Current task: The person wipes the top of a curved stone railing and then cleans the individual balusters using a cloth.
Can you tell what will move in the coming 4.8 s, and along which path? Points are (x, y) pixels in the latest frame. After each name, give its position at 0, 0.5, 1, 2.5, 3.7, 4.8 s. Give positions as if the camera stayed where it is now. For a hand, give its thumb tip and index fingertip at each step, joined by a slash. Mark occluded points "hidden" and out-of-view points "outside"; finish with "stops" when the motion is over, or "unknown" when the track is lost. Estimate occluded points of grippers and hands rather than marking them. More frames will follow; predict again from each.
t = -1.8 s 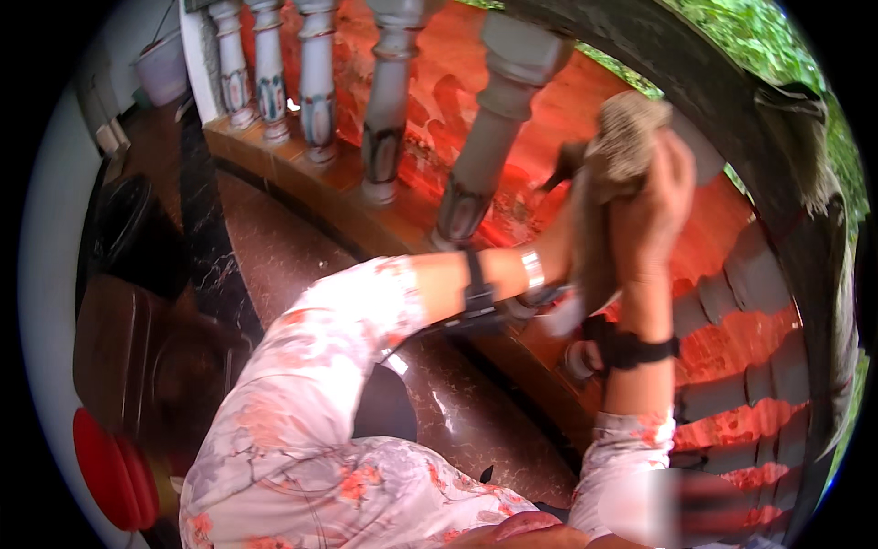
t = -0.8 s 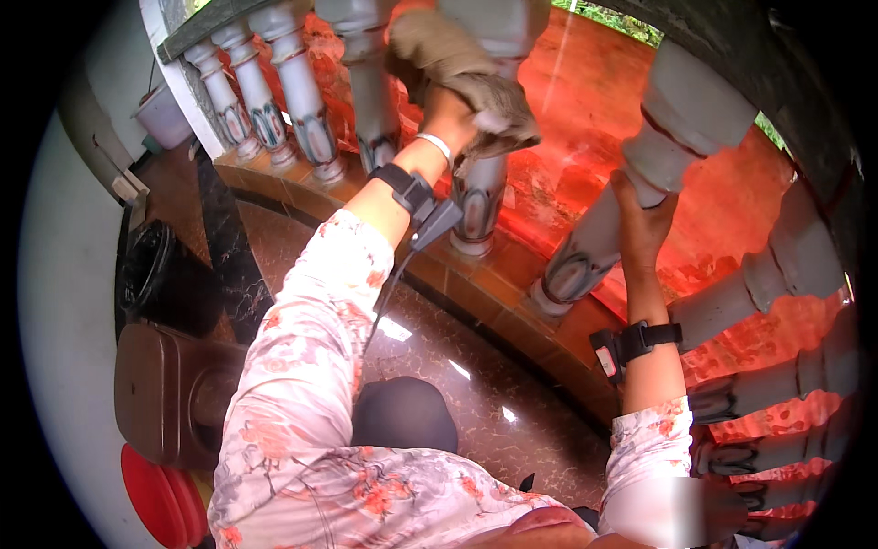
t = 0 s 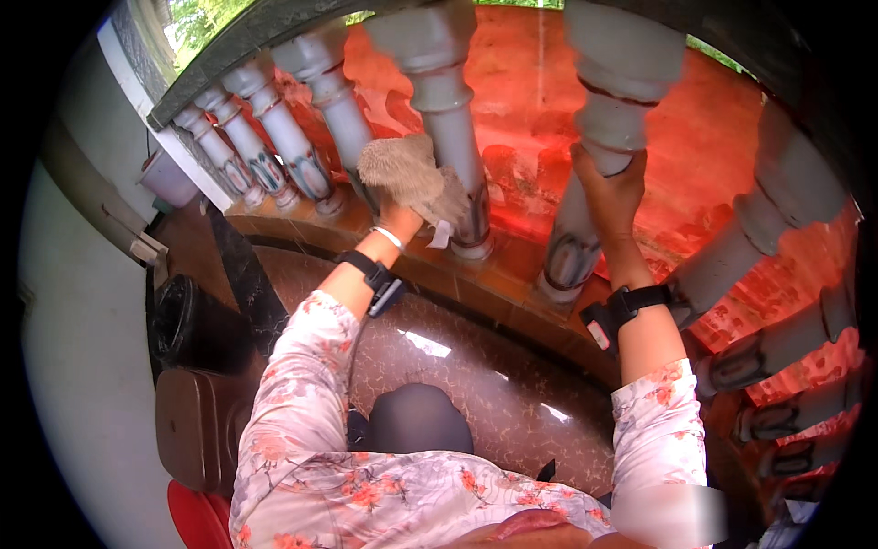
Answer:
beige cleaning cloth: (412, 176) (489, 86) (481, 244) (339, 96) (397, 114) (324, 161)
left hand: (439, 167)/(434, 149) (487, 105)/(487, 94) (486, 260)/(489, 246) (318, 98)/(313, 96) (371, 99)/(370, 94) (312, 134)/(307, 117)
right hand: (577, 146)/(623, 132) (570, 152)/(621, 131) (556, 154)/(605, 128) (592, 151)/(644, 135) stops

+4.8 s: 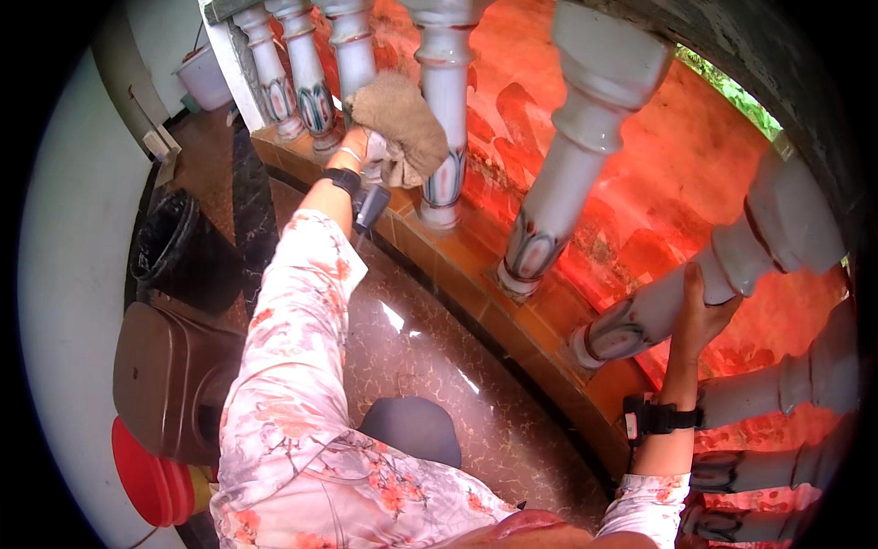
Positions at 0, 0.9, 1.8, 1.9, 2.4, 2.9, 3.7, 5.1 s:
beige cleaning cloth: (401, 126) (401, 122) (460, 73) (484, 85) (487, 105) (456, 171) (317, 93) (383, 82)
left hand: (400, 90)/(399, 69) (397, 98)/(399, 86) (441, 76)/(432, 80) (460, 80)/(450, 79) (494, 70)/(496, 61) (483, 166)/(482, 155) (295, 92)/(284, 83) (424, 93)/(421, 75)
right hand: (695, 264)/(733, 263) (699, 267)/(736, 265) (701, 265)/(737, 263) (701, 264)/(739, 259) (694, 264)/(734, 260) (697, 261)/(733, 257) (703, 271)/(736, 275) (705, 297)/(741, 301)

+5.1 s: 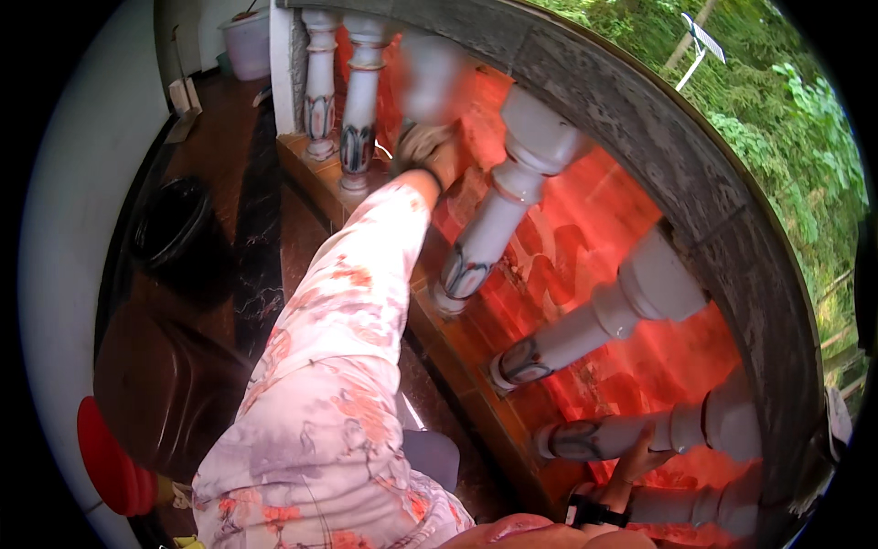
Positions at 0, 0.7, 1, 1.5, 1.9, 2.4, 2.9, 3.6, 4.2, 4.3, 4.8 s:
beige cleaning cloth: (418, 141) (404, 68) (402, 59) (382, 104) (429, 95) (381, 245) (405, 155) (390, 235) (393, 243) (378, 264) (457, 326)
left hand: (454, 167)/(457, 146) (414, 112)/(428, 82) (475, 80)/(487, 68) (412, 109)/(424, 85) (398, 49)/(389, 44) (374, 231)/(370, 225) (405, 178)/(423, 164) (430, 248)/(430, 238) (426, 259)/(429, 256) (415, 278)/(423, 268) (468, 352)/(469, 325)

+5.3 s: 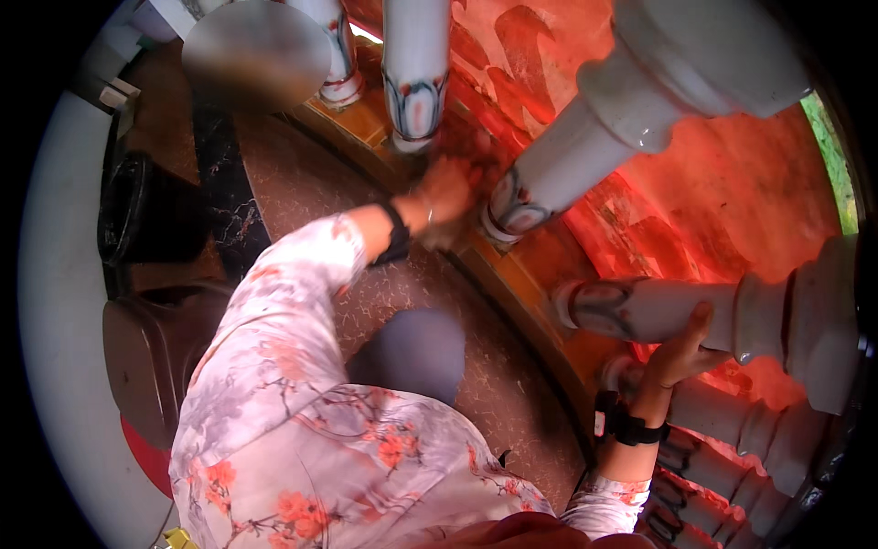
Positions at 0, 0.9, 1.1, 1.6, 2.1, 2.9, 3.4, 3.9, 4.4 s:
beige cleaning cloth: (450, 206) (457, 143) (434, 236) (443, 226) (443, 208) (554, 240) (539, 230) (541, 237) (493, 350)
left hand: (475, 187)/(476, 173) (476, 138)/(468, 133) (454, 205)/(468, 184) (470, 185)/(476, 170) (472, 172)/(480, 157) (563, 212)/(559, 205) (550, 201)/(546, 190) (553, 212)/(551, 201) (529, 336)/(524, 325)
right hand: (706, 302)/(733, 304) (707, 293)/(736, 292) (704, 294)/(740, 296) (715, 290)/(747, 289) (707, 280)/(741, 280) (694, 284)/(734, 276) (688, 283)/(736, 275) (689, 286)/(735, 281) (672, 300)/(733, 297)

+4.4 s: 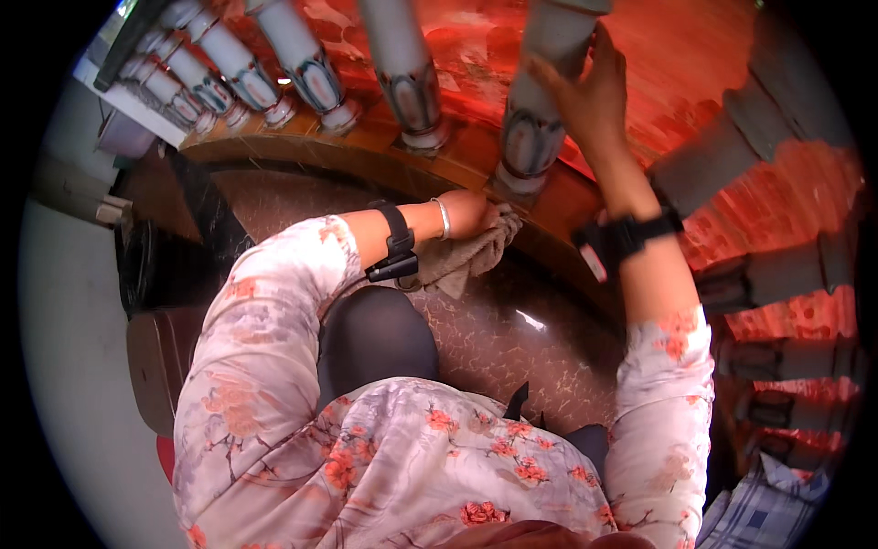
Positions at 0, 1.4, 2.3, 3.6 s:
beige cleaning cloth: (466, 254) (544, 227) (585, 167) (617, 284)
left hand: (492, 223)/(488, 220) (576, 88)/(535, 32) (576, 94)/(536, 42) (545, 78)/(508, 43)
right hand: (534, 63)/(591, 26) (552, 249)/(563, 216) (574, 173)/(581, 171) (626, 295)/(636, 280)

